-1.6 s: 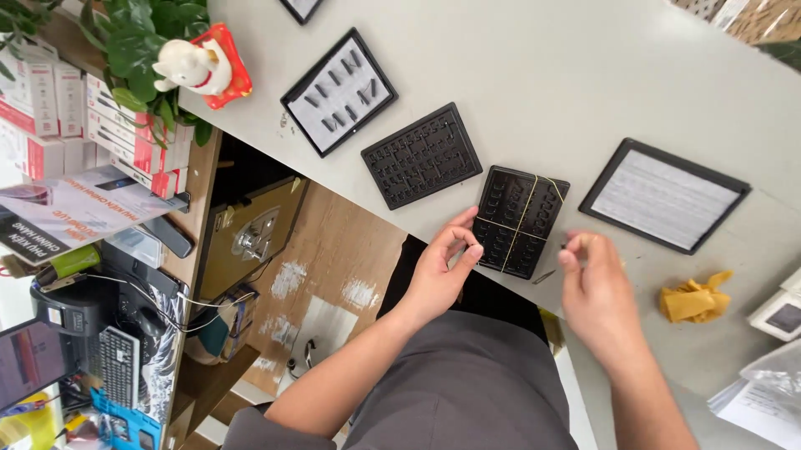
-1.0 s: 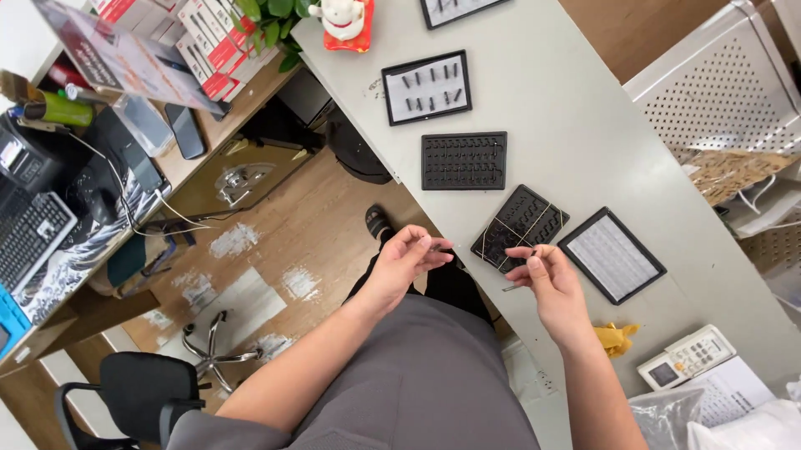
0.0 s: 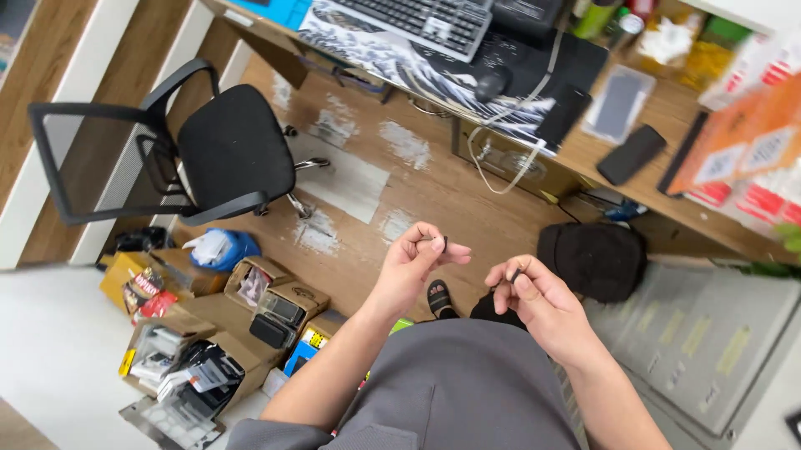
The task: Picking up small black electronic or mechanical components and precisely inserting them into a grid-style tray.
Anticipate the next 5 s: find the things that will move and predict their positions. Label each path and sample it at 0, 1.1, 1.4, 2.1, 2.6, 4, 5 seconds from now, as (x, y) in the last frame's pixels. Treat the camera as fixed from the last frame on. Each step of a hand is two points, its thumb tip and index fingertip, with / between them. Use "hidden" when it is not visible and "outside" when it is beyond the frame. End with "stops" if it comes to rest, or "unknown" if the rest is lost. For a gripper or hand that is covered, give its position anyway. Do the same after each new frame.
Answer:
small black component: (514, 275) outside outside outside outside outside outside
small black component: (444, 244) outside outside hidden hidden hidden hidden
left hand: (439, 240)/(437, 240) outside outside outside (24, 34)/(40, 52) (19, 42)/(40, 55) (20, 51)/(42, 64)
right hand: (521, 275)/(508, 281) outside outside outside outside outside outside

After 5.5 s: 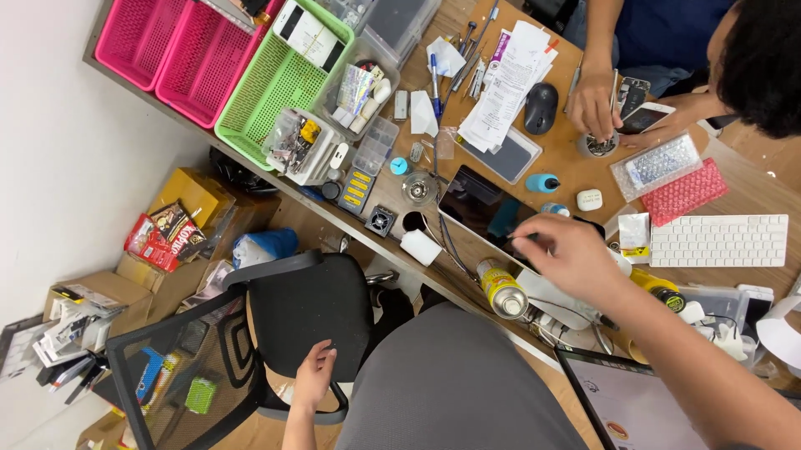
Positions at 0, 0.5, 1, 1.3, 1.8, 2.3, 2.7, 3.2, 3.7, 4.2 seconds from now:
small black component: (508, 238) (604, 191) (570, 183) (566, 177) (574, 181) (442, 258) (350, 344) (351, 343) (342, 344) (337, 349)
left hand: (332, 351)/(332, 343) (314, 373)/(313, 369) (324, 374)/(324, 368) (316, 377)/(316, 373) (324, 371)/(324, 365) (335, 332)/(339, 320) (353, 349)/(349, 330) (349, 349)/(350, 337) (343, 351)/(344, 343) (335, 356)/(336, 352)
right hand: (518, 240)/(515, 244) (609, 193)/(607, 198) (576, 185)/(574, 187) (572, 180)/(570, 183) (581, 184)/(578, 185) (451, 259)/(450, 265) (359, 342)/(365, 352) (358, 341)/(362, 346) (347, 345)/(356, 350) (340, 347)/(348, 352)

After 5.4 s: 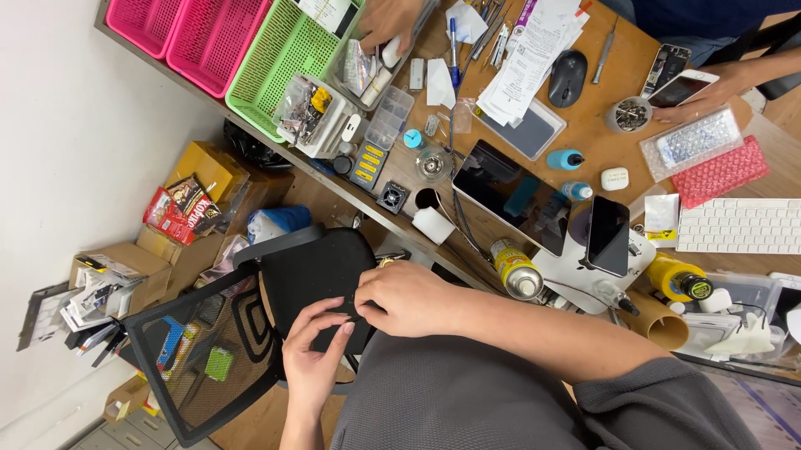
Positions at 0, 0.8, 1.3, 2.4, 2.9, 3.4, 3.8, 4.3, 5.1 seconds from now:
left hand: (349, 324)/(349, 320) (348, 320)/(350, 316) (343, 322)/(343, 318) (341, 326)/(342, 323) (338, 331)/(339, 328) (338, 333)/(339, 330) (337, 334)/(338, 331) (337, 335)/(337, 333) (318, 340)/(308, 310)
right hand: (360, 307)/(366, 317) (364, 302)/(367, 312) (357, 304)/(364, 315) (354, 309)/(361, 320) (351, 314)/(360, 325) (351, 316)/(360, 327) (348, 318)/(358, 329) (345, 326)/(352, 332) (373, 307)/(375, 306)

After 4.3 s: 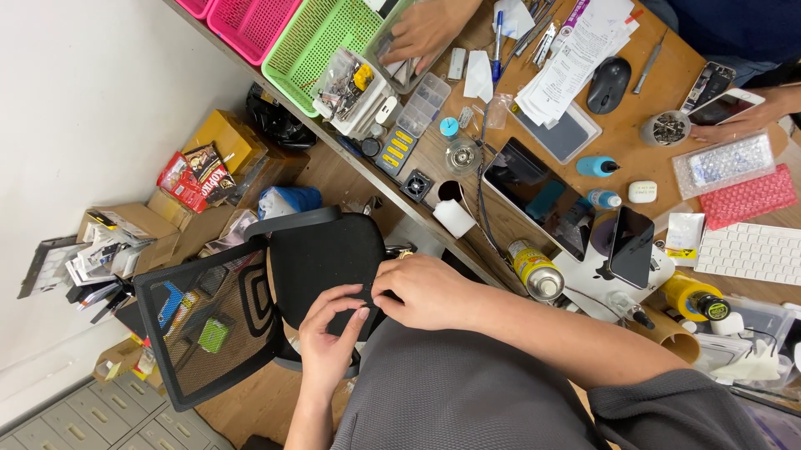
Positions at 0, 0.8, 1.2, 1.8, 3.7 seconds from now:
small black component: hidden (398, 282) (661, 177) (622, 172) hidden
left hand: (366, 308)/(366, 306) (349, 310)/(340, 279) (342, 318)/(347, 304) (371, 317)/(376, 302) outside
right hand: (376, 299)/(379, 307) (410, 282)/(410, 282) (662, 182)/(668, 184) (628, 175)/(627, 177) (310, 374)/(318, 374)

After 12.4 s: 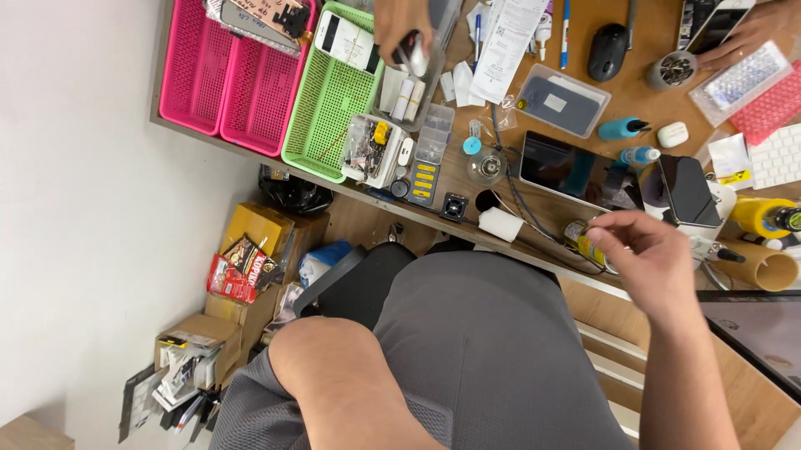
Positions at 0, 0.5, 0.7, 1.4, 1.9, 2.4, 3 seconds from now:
small black component: (584, 230) (557, 245) (549, 249) (515, 267) (509, 264) (505, 280) hidden
right hand: (590, 231)/(591, 224) (544, 262)/(547, 257) (543, 260)/(547, 256) (521, 266)/(523, 264) (515, 267)/(515, 264) (510, 281)/(508, 276) (532, 299)/(527, 305)

